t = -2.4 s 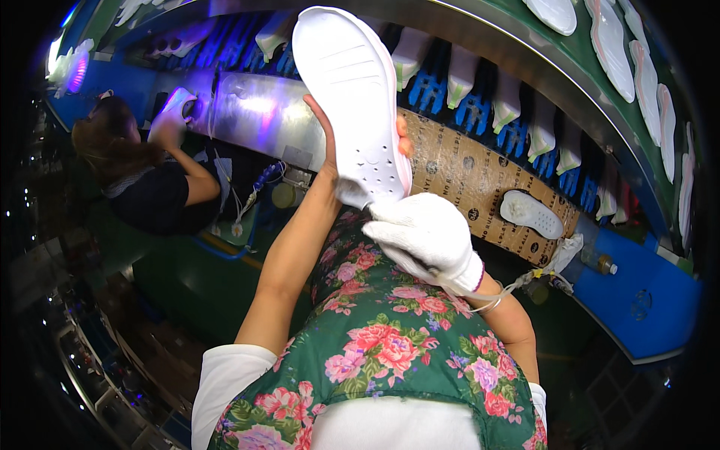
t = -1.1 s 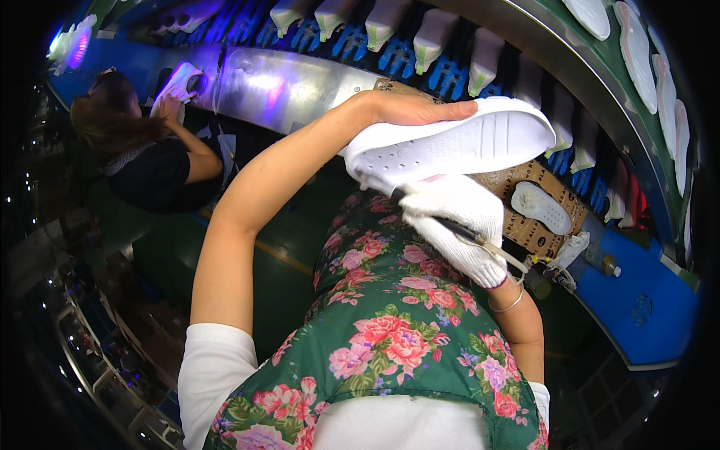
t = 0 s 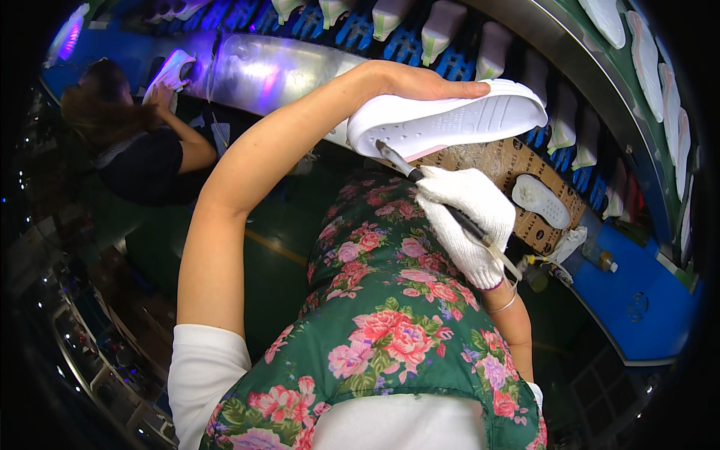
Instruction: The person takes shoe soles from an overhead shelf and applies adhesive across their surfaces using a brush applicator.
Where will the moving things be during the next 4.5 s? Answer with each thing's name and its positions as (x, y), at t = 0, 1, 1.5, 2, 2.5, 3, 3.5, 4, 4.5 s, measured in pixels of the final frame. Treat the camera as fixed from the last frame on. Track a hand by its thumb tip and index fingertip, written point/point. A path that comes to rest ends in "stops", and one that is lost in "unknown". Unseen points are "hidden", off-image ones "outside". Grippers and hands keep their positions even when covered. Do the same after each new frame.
white shoe sole with pink trim: (448, 121) (429, 125) (441, 132) (441, 146) (445, 146) (444, 148) (444, 150) (446, 152) (438, 134)
black-handled adhesive brush: (436, 193) (480, 158) (480, 187) (487, 158) (478, 172) (469, 175) (473, 177) (472, 180) (478, 180)
left hand: (499, 97)/(457, 108) (428, 130)/(445, 130) (392, 138)/(460, 109) (377, 132)/(460, 134) (391, 141)/(458, 143) unknown
right hand: (424, 201)/(423, 187) (470, 161)/(472, 146) (470, 189)/(481, 172) (469, 176)/(482, 157) (459, 182)/(473, 158) (450, 191)/(458, 162) (453, 185)/(461, 165) (462, 183)/(472, 166) (470, 177)/(479, 166)

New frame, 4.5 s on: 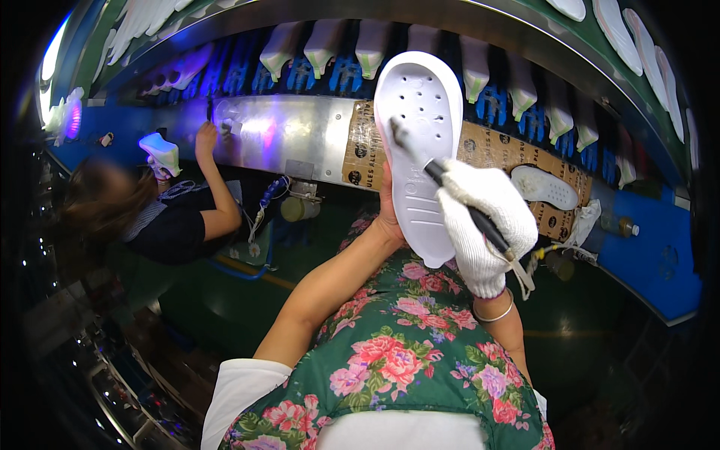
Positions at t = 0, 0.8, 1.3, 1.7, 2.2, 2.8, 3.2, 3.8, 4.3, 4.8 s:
white shoe sole with pink trim: (421, 157) (402, 113) (400, 112) (407, 109) (453, 120) (458, 118) (427, 125) (398, 146) outside outside
black-handled adhesive brush: (454, 196) (423, 206) (441, 220) (438, 215) (416, 239) (427, 217) (434, 212) (513, 192) (465, 198) (460, 185)
left hand: (368, 155)/(440, 142) (345, 117)/(440, 109) (334, 117)/(425, 95) (336, 95)/(447, 105) (360, 79)/(464, 120) (381, 78)/(464, 109) (375, 99)/(444, 117) (308, 154)/(423, 129) outside (220, 9)/(215, 3)
right hand: (447, 195)/(451, 182) (412, 219)/(409, 204) (426, 221)/(426, 208) (419, 226)/(412, 217) (408, 251)/(397, 239) (412, 224)/(411, 209) (433, 221)/(431, 202) (514, 202)/(520, 184) (468, 199)/(470, 187) (466, 183)/(464, 171)

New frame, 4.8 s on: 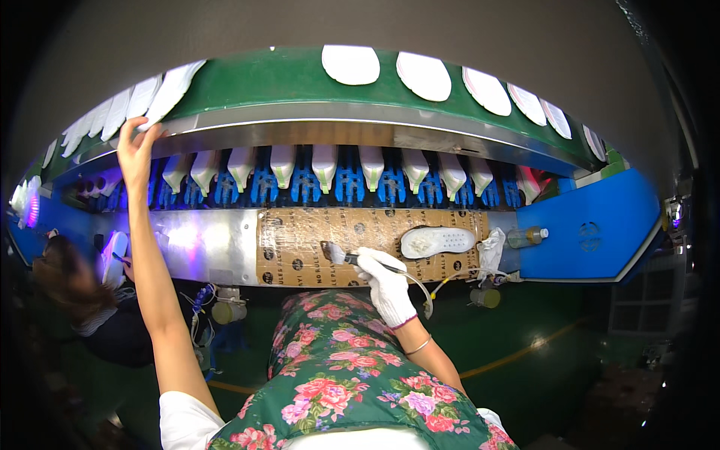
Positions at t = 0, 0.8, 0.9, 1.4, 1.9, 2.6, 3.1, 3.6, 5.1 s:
black-handled adhesive brush: (360, 262) (311, 270) (313, 267) (310, 238) (317, 238) (296, 267) (286, 310) (289, 303) (305, 293)
white shoe sole with pink trim: (171, 93) (289, 294) (300, 289) (283, 266) (280, 269) (262, 246) (230, 231) (235, 218) (292, 258)
left hand: (154, 129)/(150, 122) (253, 248)/(275, 238) (261, 271)/(309, 263) (244, 253)/(317, 234) (246, 261)/(319, 237) (218, 244)/(272, 214) (193, 231)/(266, 217) (195, 214)/(267, 197) (333, 229)/(322, 235)
right hand: (364, 259)/(362, 250) (314, 278)/(309, 262) (317, 280)/(314, 263) (308, 245)/(300, 231) (311, 246)/(308, 236) (300, 278)/(288, 269) (287, 315)/(270, 308) (289, 309)/(273, 303) (301, 300)/(293, 292)

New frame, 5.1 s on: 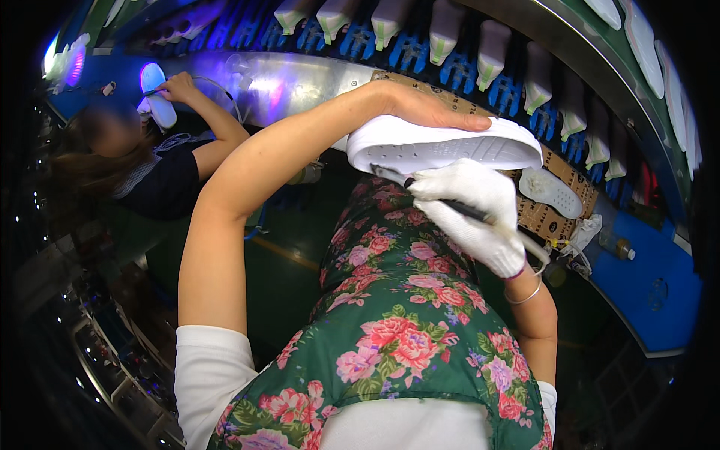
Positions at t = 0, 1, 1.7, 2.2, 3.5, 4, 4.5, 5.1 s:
black-handled adhesive brush: (436, 196) (505, 149) (489, 173) (501, 146) (476, 161) (439, 192) (458, 189) (443, 227)
white shoe sole with pink trim: (444, 146) (445, 132) (441, 137) (442, 133) (424, 91) (416, 72) (436, 73) (505, 101)
left hand: (496, 133)/(458, 128) (430, 100)/(476, 123) (372, 125)/(438, 122) (397, 133)/(466, 121) (374, 92)/(454, 83) (361, 77)/(464, 85) (359, 60)/(453, 58) (400, 53)/(508, 105)
right hand: (427, 202)/(423, 188) (504, 151)/(508, 135) (480, 178)/(488, 161) (479, 168)/(493, 131) (462, 163)/(469, 146) (424, 190)/(424, 175) (446, 189)/(446, 178) (431, 236)/(431, 223)

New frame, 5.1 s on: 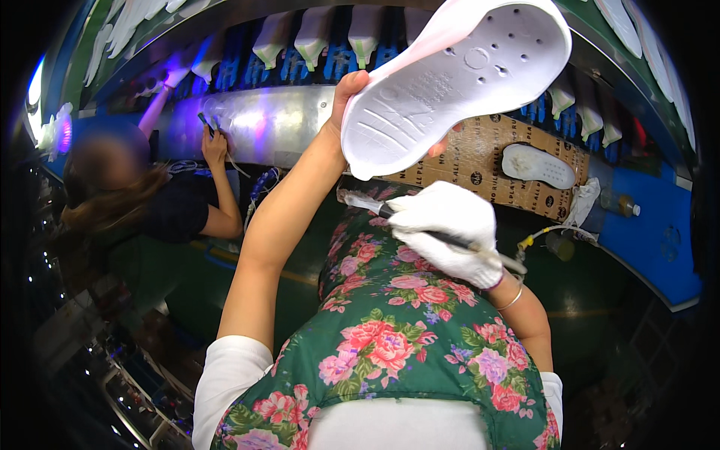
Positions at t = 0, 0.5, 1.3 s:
black-handled adhesive brush: (414, 223) (426, 193) (517, 167)
white shoe sole with pink trim: (448, 84) (453, 79) (381, 50)
left hand: (334, 68)/(456, 87) (366, 56)/(457, 76) (255, 105)/(430, 43)
right hand: (406, 233)/(399, 221) (413, 196)/(411, 181) (520, 174)/(526, 156)

